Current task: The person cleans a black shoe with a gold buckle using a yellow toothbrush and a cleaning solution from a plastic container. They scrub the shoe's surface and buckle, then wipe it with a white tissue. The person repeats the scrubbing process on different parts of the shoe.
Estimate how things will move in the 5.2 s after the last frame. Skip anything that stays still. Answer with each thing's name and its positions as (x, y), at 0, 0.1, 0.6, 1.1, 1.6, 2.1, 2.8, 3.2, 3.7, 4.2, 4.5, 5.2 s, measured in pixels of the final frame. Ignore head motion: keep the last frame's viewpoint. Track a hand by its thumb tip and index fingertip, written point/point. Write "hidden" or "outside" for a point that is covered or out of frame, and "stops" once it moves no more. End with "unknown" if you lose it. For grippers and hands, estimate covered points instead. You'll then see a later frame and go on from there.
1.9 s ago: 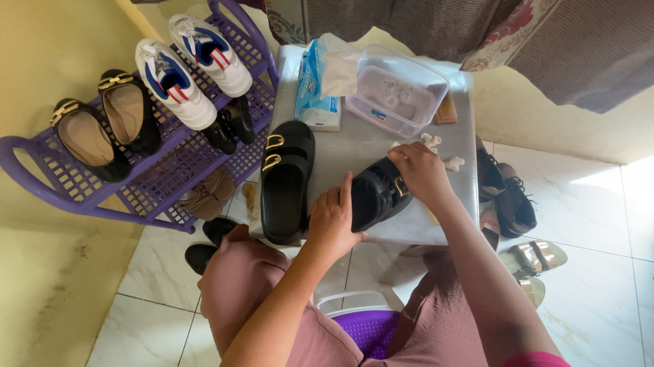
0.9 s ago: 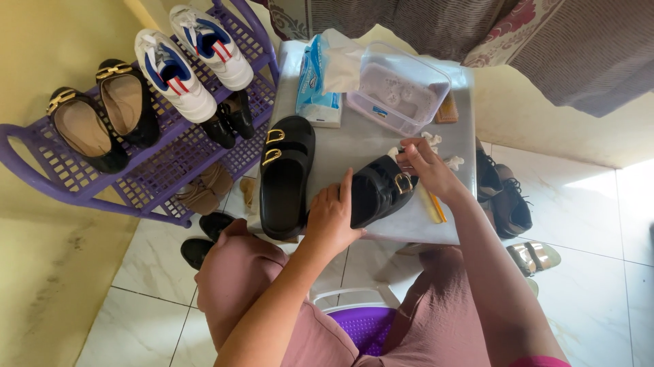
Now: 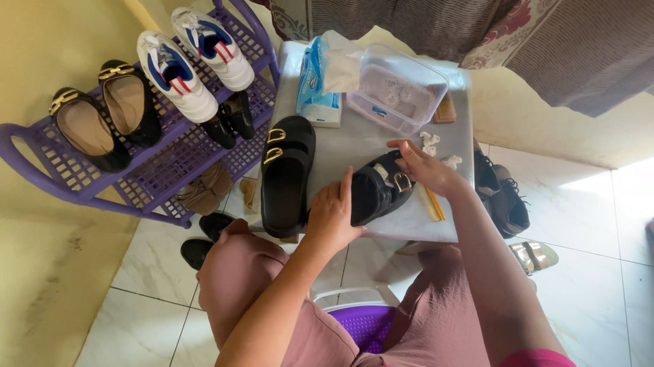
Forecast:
crumpled white tissue: (382, 172) (381, 173) (382, 171) (377, 167) (380, 167) (378, 167) (378, 165) (377, 165) (368, 182) hidden hidden hidden
left hand: (361, 231)/(349, 169) (363, 232)/(350, 171) (364, 231)/(359, 179) (363, 231)/(352, 179) (363, 231)/(362, 180) (362, 227)/(368, 180) (362, 228)/(359, 182) (366, 228)/(361, 180) (367, 227)/(360, 181) (368, 227)/(368, 184) (368, 227)/(371, 187) (372, 223)/(374, 197)
right hand: (404, 141)/(389, 146) (407, 141)/(394, 145) (390, 178)/(387, 174) (392, 183)/(381, 170) (386, 180)/(380, 177) (392, 183)/(380, 179) (386, 178)/(383, 175) (387, 179)/(378, 174) (387, 181)/(378, 176) (386, 178)/(380, 175) (386, 177)/(380, 172) (406, 178)/(403, 170)

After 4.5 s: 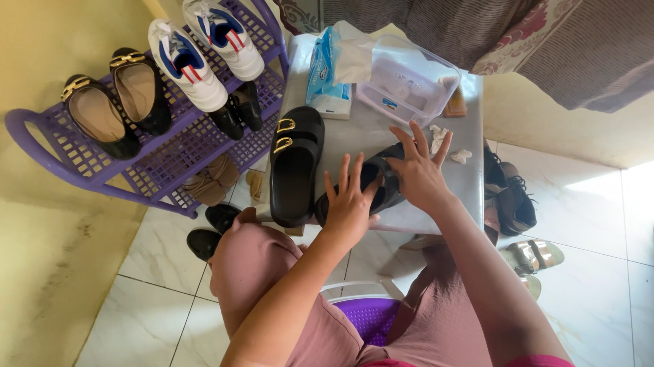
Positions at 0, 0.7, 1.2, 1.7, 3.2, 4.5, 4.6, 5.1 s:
crumpled white tissue: hidden hidden hidden hidden (413, 153) (423, 161) (425, 166) (407, 151)
left hand: (376, 220)/(380, 180) (381, 216)/(383, 191) (394, 219)/(384, 190) (388, 218)/(384, 188) (381, 218)/(378, 170) stops
right hand: (396, 170)/(389, 166) (415, 172)/(413, 164) (405, 169)/(411, 159) (403, 175)/(411, 168) (419, 157)/(417, 148) (408, 162)/(409, 157) (412, 170)/(413, 166) (409, 157)/(410, 152)

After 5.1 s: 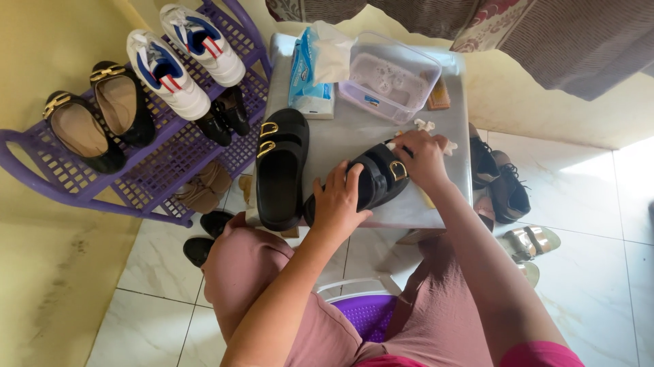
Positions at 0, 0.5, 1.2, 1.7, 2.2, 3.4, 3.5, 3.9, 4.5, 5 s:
crumpled white tissue: (391, 146) (397, 152) (408, 143) hidden hidden (368, 182) (366, 182) (356, 178) (358, 170) (358, 177)
left hand: (368, 214)/(360, 166) (368, 213)/(359, 165) (367, 214)/(360, 174) (367, 215)/(356, 185) (365, 214)/(354, 185) (365, 214)/(368, 189) (365, 214)/(368, 191) (365, 212)/(362, 189) (366, 215)/(359, 173) (363, 216)/(353, 183)
right hand: (394, 152)/(395, 146) (401, 160)/(402, 156) (412, 154)/(405, 145) (392, 178)/(381, 167) (389, 173)/(383, 168) (390, 180)/(385, 177) (383, 178)/(383, 175) (377, 168)/(380, 173) (381, 169)/(375, 161) (366, 171)/(377, 170)

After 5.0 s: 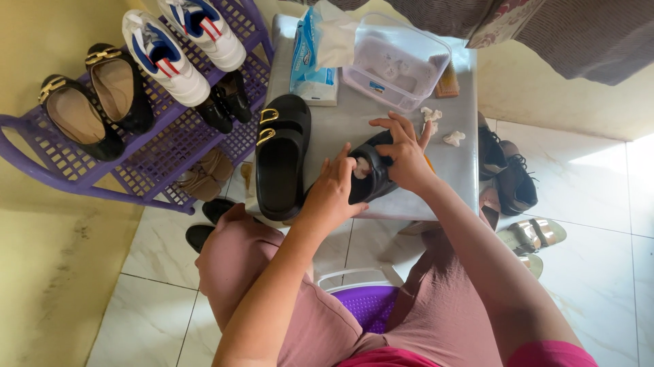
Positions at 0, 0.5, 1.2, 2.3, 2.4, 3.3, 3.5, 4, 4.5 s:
crumpled white tissue: (361, 167) (397, 155) (454, 135) (445, 135) (455, 133) (399, 134) (423, 141) (416, 151) (418, 144)
right hand: (369, 161)/(380, 160) (385, 153)/(390, 160) (457, 143)/(463, 154) (440, 129)/(443, 132) (450, 130)/(454, 129) (407, 142)/(402, 138) (431, 146)/(429, 143) (425, 152)/(417, 150) (425, 146)/(418, 147)

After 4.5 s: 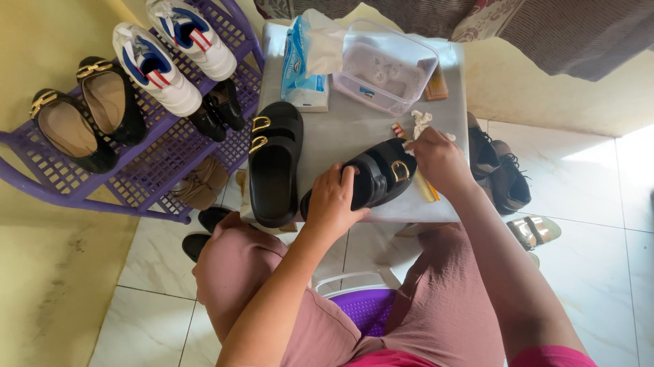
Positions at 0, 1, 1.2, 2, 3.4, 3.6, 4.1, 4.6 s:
black sandal with gold buckle: (360, 179) (361, 180) (361, 180) (363, 179) (381, 158) (379, 158) (371, 155) (373, 152)
crumpled white tissue: (410, 148) (430, 146) (415, 151) (447, 114) stops
yellow toothbrush: (422, 170) (422, 170) (422, 170) (422, 170) (469, 158) (469, 159) (462, 158) (462, 160)
left hand: (366, 213)/(354, 174) (365, 214)/(355, 171) (365, 214)/(355, 170) (369, 213)/(357, 167) (383, 200)/(373, 203) (381, 201)/(374, 200) (375, 192)/(376, 195) (372, 193)/(371, 191)
right hand: (417, 150)/(410, 151) (440, 149)/(432, 148) (416, 153)/(415, 146) (439, 160)/(441, 155) (458, 174)/(456, 172) stops

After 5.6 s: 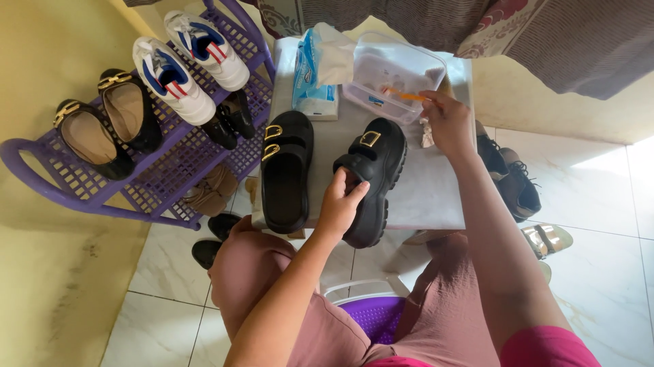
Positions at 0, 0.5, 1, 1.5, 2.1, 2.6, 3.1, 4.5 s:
yellow toothbrush: (411, 96) (410, 100) (413, 102) (411, 96) (436, 97) (446, 84) (436, 100) (422, 144)
left hand: (368, 183)/(362, 173) (366, 183)/(356, 185) (368, 185)/(358, 185) (364, 183)/(355, 186) stops
right hand: (428, 103)/(421, 97) (425, 104)/(424, 97) (430, 105)/(425, 101) (438, 101)/(433, 97) (463, 127)/(457, 120) (474, 128)/(464, 119) (462, 131)/(452, 127) (451, 176)/(438, 154)

